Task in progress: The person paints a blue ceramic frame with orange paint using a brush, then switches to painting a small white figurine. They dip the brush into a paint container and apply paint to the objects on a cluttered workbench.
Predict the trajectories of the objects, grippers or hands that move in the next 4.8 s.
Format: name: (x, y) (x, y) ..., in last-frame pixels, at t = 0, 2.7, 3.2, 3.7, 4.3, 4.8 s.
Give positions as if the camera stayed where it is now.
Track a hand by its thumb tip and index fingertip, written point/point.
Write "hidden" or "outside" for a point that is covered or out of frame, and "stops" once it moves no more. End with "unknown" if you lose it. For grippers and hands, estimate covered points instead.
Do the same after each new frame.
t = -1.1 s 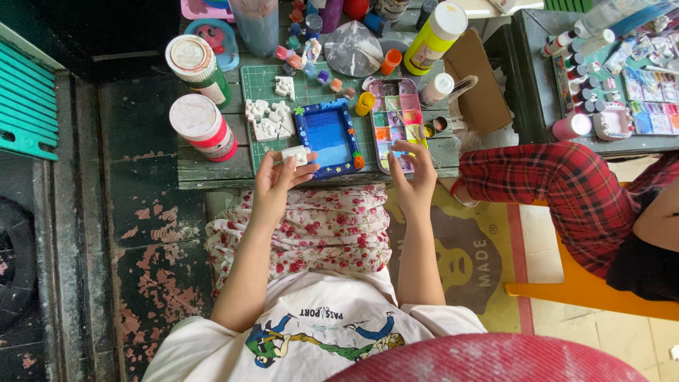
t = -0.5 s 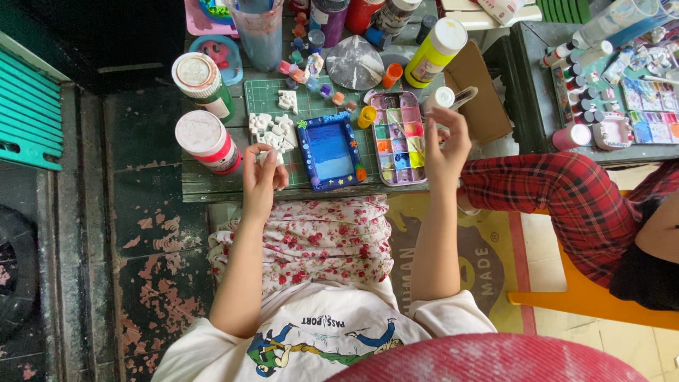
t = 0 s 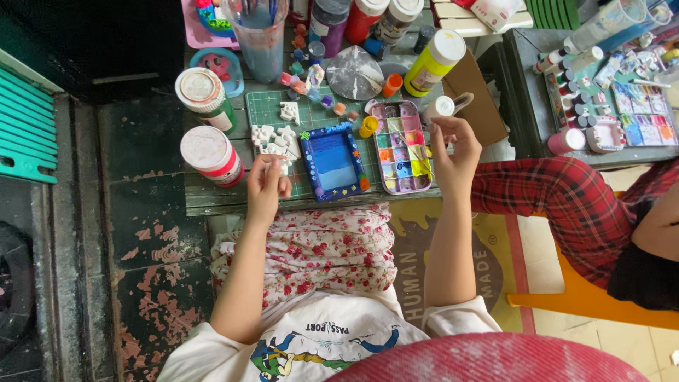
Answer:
small white figurine: (272, 170) (264, 88) (278, 120) (284, 160) (292, 152) (298, 166)
gray sandpaper disc: (354, 73) (354, 73) (354, 73) (354, 73) (349, 72) (357, 51)
thin paintbrush: (447, 139) outside hidden hidden hidden hidden
left hand: (277, 161)/(285, 161) (266, 97)/(271, 77) (251, 118)/(295, 121) (286, 159)/(300, 168) (290, 156)/(301, 150) (286, 163)/(311, 165)
right hand: (433, 123)/(434, 119) outside (282, 65)/(279, 50) (302, 170)/(302, 154) (360, 103)/(348, 78) (381, 60)/(379, 53)

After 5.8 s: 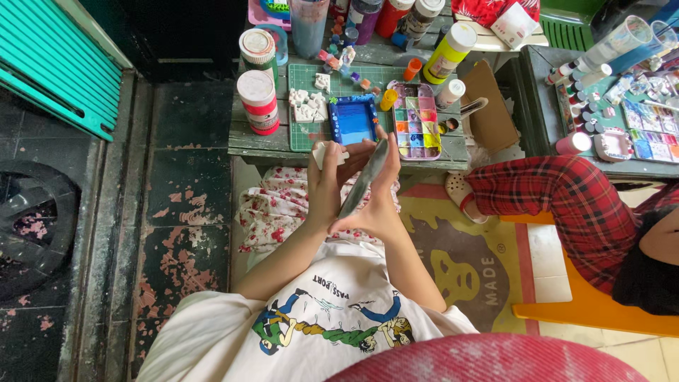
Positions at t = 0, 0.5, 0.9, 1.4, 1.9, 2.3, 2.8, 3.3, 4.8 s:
small white figurine: (324, 155) (340, 161) (342, 167) (348, 170) (350, 171) (347, 166) (341, 160) stops
gray sandpaper disc: (364, 178) (380, 188) (402, 197) (372, 175) (375, 178) (379, 183) (404, 191) (370, 169) (399, 178)
left hand: (329, 148)/(345, 146) (333, 157)/(351, 156) (334, 154)/(348, 160) (341, 158)/(350, 159) (345, 159)/(352, 160) (344, 158)/(351, 159) (336, 153)/(349, 151) (344, 159)/(343, 149) (340, 154)/(346, 153)
right hand: (332, 221)/(392, 137) (402, 181)/(407, 164) (391, 188)/(405, 173) (375, 181)/(378, 175) (380, 190)/(375, 178) (378, 190)/(370, 176) (393, 180)/(403, 178) (372, 177)/(376, 172) (391, 170)/(398, 166)

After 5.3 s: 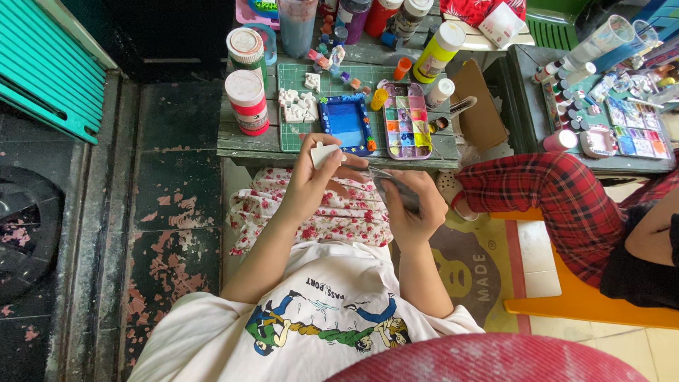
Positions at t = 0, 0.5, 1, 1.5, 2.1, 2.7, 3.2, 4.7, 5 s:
small white figurine: (325, 156) (339, 172) (344, 171) (345, 171) (345, 174) (340, 193) (345, 194) (359, 165) (357, 164)
gray sandpaper disc: (395, 189) (362, 180) (360, 174) (357, 176) (405, 171) (357, 180) (363, 182) (379, 172) (376, 169)
left hand: (336, 155)/(337, 149) (353, 176)/(351, 169) (353, 177)/(348, 166) (355, 176)/(349, 164) (345, 162)/(354, 180) (333, 160)/(346, 189) (338, 162)/(342, 190) (360, 177)/(367, 146) (357, 177)/(366, 146)
right hand: (388, 179)/(400, 172) (369, 182)/(376, 175) (363, 185)/(362, 174) (365, 184)/(365, 171) (389, 164)/(401, 160) (368, 187)/(366, 177) (376, 191)/(367, 178) (380, 179)/(386, 175) (381, 174)/(388, 170)

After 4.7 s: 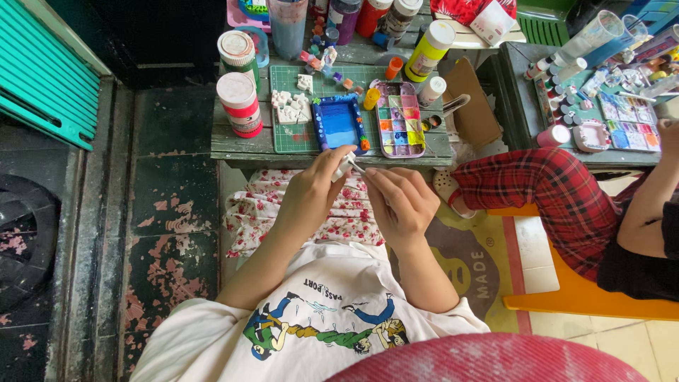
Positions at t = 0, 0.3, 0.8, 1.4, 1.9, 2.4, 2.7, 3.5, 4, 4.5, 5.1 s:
small white figurine: (344, 164) (341, 164) (340, 167) (335, 163) (339, 169) (343, 183) (339, 182) (339, 180) (336, 184) stops
gray sandpaper disc: (362, 171) (358, 169) (378, 183) (401, 186) (410, 192) (407, 195) (395, 198) (386, 184) (396, 179) (374, 194) (357, 188)
left hand: (345, 177)/(350, 146) (342, 177)/(349, 145) (341, 179)/(355, 147) (345, 173)/(350, 150) (360, 178)/(350, 150) (357, 195)/(354, 175) (339, 185)/(349, 181) (345, 188)/(345, 177) (338, 190)/(343, 181) (338, 167)/(341, 177) (336, 166)/(338, 177)
right hand: (364, 178)/(367, 174) (364, 173)/(370, 169) (365, 172)/(376, 164) (392, 176)/(404, 167) (408, 178)/(420, 169) (400, 185)/(412, 175) (383, 189)/(396, 178) (369, 180)/(379, 170) (382, 174)/(392, 160) (362, 191)/(373, 183) (364, 189)/(372, 182)

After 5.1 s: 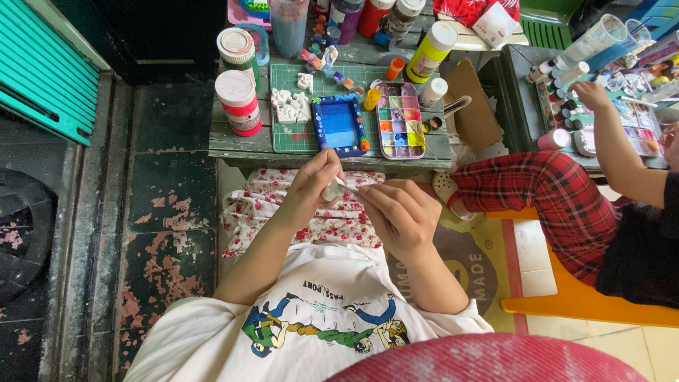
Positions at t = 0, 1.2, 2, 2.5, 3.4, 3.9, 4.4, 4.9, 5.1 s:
small white figurine: (332, 190) (341, 177) (343, 174) (345, 172) (338, 167) (347, 169) (335, 173) (338, 184) (343, 184)
gray sandpaper disc: (355, 192) (361, 183) (371, 186) (372, 181) (414, 180) (401, 193) (392, 202) (357, 221) (354, 218)
left hand: (335, 168)/(337, 179) (334, 160)/(344, 175) (335, 158)/(342, 176) (336, 156)/(344, 174) (358, 169)/(348, 161) (355, 180)/(358, 146) (342, 186)/(349, 160) (336, 181)/(328, 190) (333, 182)/(329, 199)
right hand: (362, 192)/(371, 186) (367, 183)/(376, 181) (364, 183)/(368, 184) (368, 179)/(371, 179) (415, 166)/(429, 156) (401, 177)/(410, 167) (395, 186)/(403, 175) (348, 215)/(353, 204) (348, 208)/(355, 195)

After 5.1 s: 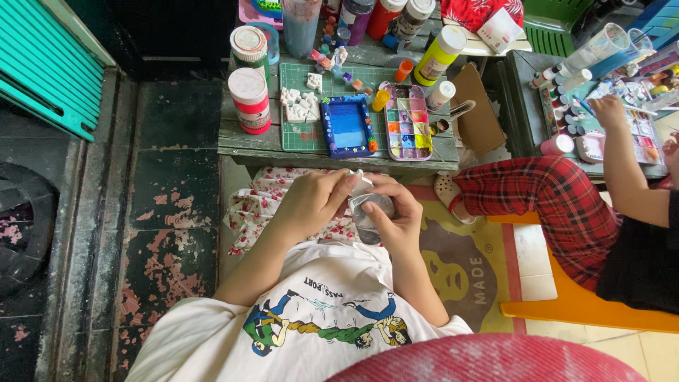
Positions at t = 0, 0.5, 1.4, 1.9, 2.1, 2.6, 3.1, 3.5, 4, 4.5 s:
small white figurine: (361, 181) (363, 181) (350, 182) (350, 183) (350, 181) (348, 176) (351, 173) (351, 172) (356, 168) (333, 163)
gray sandpaper disc: (370, 215) (366, 215) (395, 195) (370, 178) (366, 185) (362, 185) (366, 176) (362, 185) (373, 168) (399, 179)
left hand: (353, 178)/(346, 196) (354, 179)/(343, 195) (357, 200)/(360, 167) (357, 201)/(362, 166) (356, 199)/(362, 165) (351, 191)/(360, 158) (352, 186)/(362, 157) (353, 183)/(363, 155) (352, 178)/(363, 151) (337, 151)/(346, 166)
right hand: (364, 205)/(371, 193) (370, 194)/(372, 185) (387, 187)/(399, 181) (377, 186)/(379, 179) (375, 188)/(377, 181) (372, 185)/(374, 178) (375, 183)/(378, 176) (374, 182)/(377, 175) (374, 175)/(381, 170) (394, 171)/(408, 166)

